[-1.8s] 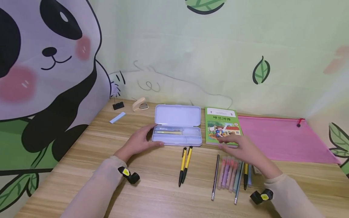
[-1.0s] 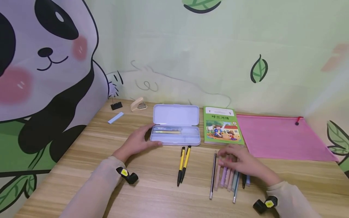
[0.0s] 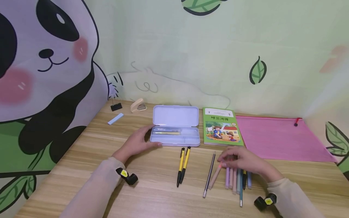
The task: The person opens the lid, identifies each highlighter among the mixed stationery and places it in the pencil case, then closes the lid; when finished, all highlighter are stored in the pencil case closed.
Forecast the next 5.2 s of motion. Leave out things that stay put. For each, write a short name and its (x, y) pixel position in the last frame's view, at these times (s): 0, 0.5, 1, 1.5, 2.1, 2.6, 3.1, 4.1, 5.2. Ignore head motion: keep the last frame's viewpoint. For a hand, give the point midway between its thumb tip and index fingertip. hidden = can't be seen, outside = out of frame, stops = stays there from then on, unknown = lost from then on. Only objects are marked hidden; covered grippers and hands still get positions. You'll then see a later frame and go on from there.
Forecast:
pale orange highlighter: (215, 175) (210, 171) (209, 167) (211, 153) (189, 132) (169, 132) stops
dark pencil with silver end: (209, 175) (202, 170) (199, 167) stops
right hand: (215, 158) (215, 158) (215, 156) (219, 147) (197, 130) (176, 128) (175, 132) (176, 129) (207, 141)

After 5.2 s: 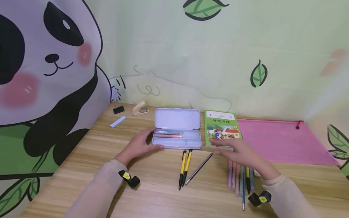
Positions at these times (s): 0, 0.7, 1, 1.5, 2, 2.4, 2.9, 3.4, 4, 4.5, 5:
purple highlighter: (230, 174) (230, 174) (230, 174) (224, 175) (218, 166) (217, 163) (217, 159) (220, 156) (218, 144) (198, 125) (171, 131)
teal pencil with silver end: (244, 188) (244, 188) (244, 188) (244, 188) (252, 193) stops
right hand: (208, 144) (223, 154) (222, 154) (222, 157) (223, 158) (222, 156) (223, 152) (227, 149) (226, 140) (205, 126) (179, 128)

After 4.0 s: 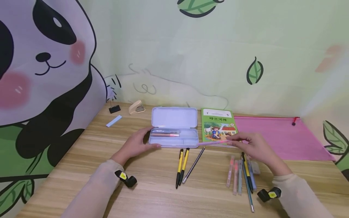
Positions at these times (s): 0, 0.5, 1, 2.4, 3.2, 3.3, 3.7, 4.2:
purple highlighter: (214, 142) (194, 124) (167, 130) stops
right hand: (222, 138) (202, 124) (175, 127) (175, 130) (175, 129) (175, 129) (177, 124) (196, 127)

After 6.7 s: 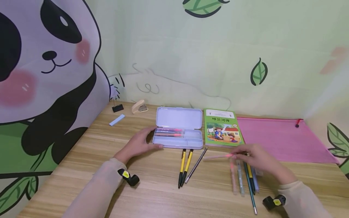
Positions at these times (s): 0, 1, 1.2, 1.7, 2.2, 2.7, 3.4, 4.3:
pink highlighter: (219, 157) (200, 130) (187, 127) (170, 130) stops
right hand: (226, 152) (207, 130) (195, 127) (179, 128) (178, 129) (178, 129) (178, 128) (177, 126)

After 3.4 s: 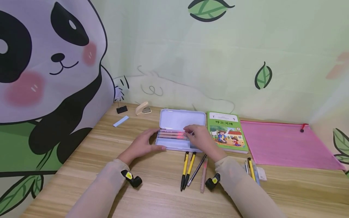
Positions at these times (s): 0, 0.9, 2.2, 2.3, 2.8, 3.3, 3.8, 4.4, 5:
peach-pink highlighter: (204, 176) (204, 176) (204, 176) (204, 177) (203, 178) (206, 172) (195, 140) (174, 143) (174, 142)
right hand: (182, 130) (181, 129) (202, 160) (202, 161) (208, 167) (210, 160) (202, 138) (183, 141) (184, 140)

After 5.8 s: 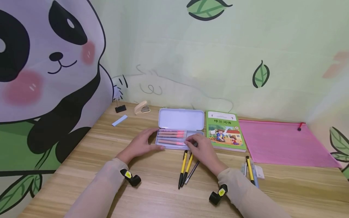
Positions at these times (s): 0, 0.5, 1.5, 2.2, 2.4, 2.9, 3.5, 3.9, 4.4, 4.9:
grey-blue highlighter: hidden hidden (229, 176) (221, 173) (219, 167) (222, 160) (217, 152) (190, 142) (174, 143) (171, 144)
right hand: (183, 139) (184, 135) (224, 157) (222, 162) (223, 161) (226, 156) (223, 150) (198, 141) (185, 140) (180, 142)

